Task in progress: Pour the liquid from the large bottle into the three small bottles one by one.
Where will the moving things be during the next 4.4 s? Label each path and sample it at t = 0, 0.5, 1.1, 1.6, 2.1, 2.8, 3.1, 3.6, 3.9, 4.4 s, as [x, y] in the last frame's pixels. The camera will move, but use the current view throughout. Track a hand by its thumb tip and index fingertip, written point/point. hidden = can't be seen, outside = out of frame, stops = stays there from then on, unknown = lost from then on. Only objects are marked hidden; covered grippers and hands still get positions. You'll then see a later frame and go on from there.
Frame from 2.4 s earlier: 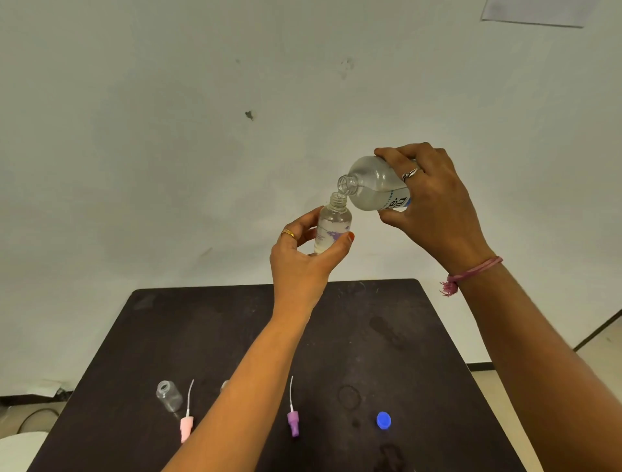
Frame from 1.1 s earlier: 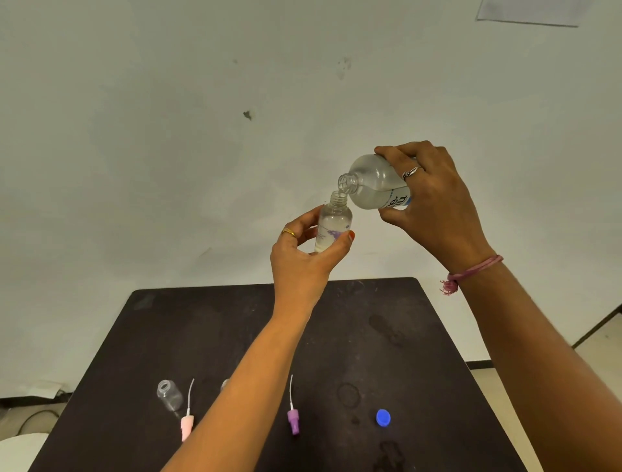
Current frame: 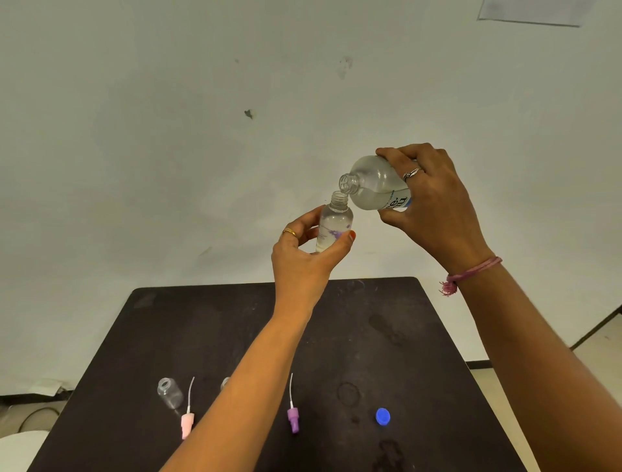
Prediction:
large clear bottle with blue and white label: [380, 184] [377, 198] [366, 229] [337, 277] [316, 321] [322, 349] [325, 352] [324, 352] [322, 352] [318, 348]
small clear bottle with purple print: [335, 222] [333, 226] [311, 248] [274, 306] [265, 364] [270, 385] [272, 386] [262, 387] stops
left hand: [349, 229]/[324, 204] [346, 232]/[322, 208] [324, 251]/[300, 230] [286, 312]/[264, 288] [278, 376]/[265, 350] [279, 397]/[270, 377] [280, 397]/[271, 377] [246, 396]/[228, 356] [238, 403]/[218, 370] [235, 393]/[227, 375]
right hand: [384, 206]/[385, 152] [369, 223]/[382, 169] [348, 252]/[366, 204] [318, 289]/[336, 249] [296, 329]/[324, 295] [302, 359]/[327, 330] [307, 362]/[332, 333] [305, 362]/[331, 332] [303, 361]/[329, 331] [299, 356]/[328, 326]

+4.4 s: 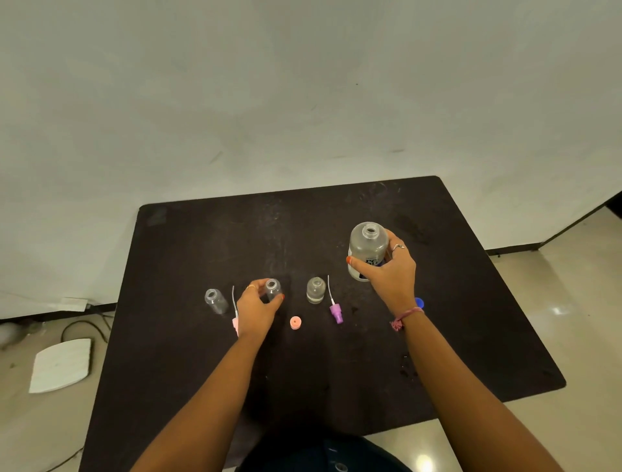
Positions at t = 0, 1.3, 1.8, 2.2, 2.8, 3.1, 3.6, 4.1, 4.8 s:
large clear bottle with blue and white label: [367, 251] [379, 131] [385, 51] [389, 24] [390, 6] [391, 3] outside outside outside
small plain clear bottle: [271, 290] [315, 134] [320, 73] [322, 57] [323, 47] [325, 48] [321, 48] [314, 46] [309, 47]
left hand: [282, 297]/[270, 282] [329, 147]/[303, 115] [336, 93]/[306, 55] [339, 80]/[305, 39] [342, 74]/[308, 31] [345, 76]/[309, 33] [340, 76]/[305, 33] [337, 72]/[299, 33] [331, 71]/[295, 31]
right hand: [350, 260]/[375, 230] [358, 158]/[378, 90] [363, 96]/[386, 2] [373, 71]/outside [384, 53]/outside [390, 51]/outside [388, 40]/outside [383, 36]/outside [378, 37]/outside

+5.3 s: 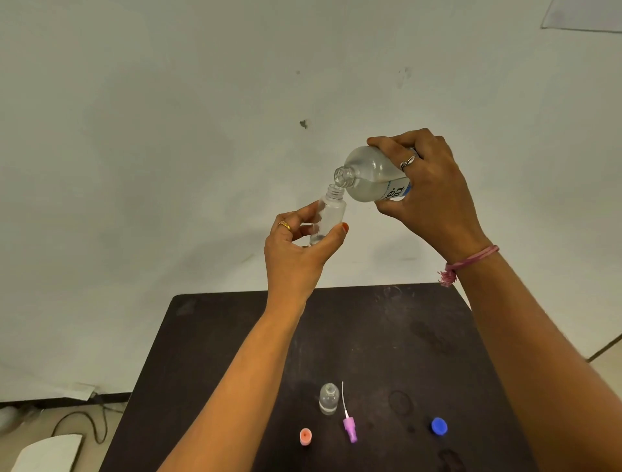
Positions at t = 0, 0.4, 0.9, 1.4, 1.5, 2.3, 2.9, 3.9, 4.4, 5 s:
large clear bottle with blue and white label: [376, 174] [375, 174] [376, 174] [376, 173] [376, 174] [375, 175] [372, 174] [373, 181] [373, 186] [377, 186]
small plain clear bottle: [328, 215] [329, 214] [330, 213] [330, 213] [329, 214] [327, 217] [324, 218] [323, 225] [328, 229] [331, 229]
left hand: [344, 220]/[321, 197] [344, 220]/[322, 198] [344, 219]/[321, 197] [344, 218]/[320, 197] [344, 219]/[320, 197] [341, 224]/[318, 201] [339, 223]/[316, 201] [339, 230]/[316, 208] [343, 234]/[319, 212] [347, 233]/[324, 212]
right hand: [378, 195]/[378, 141] [378, 197]/[378, 141] [378, 195]/[378, 140] [379, 195]/[377, 140] [379, 195]/[377, 141] [379, 196]/[375, 141] [377, 197]/[373, 140] [372, 207]/[375, 149] [376, 208]/[372, 153] [379, 209]/[378, 151]

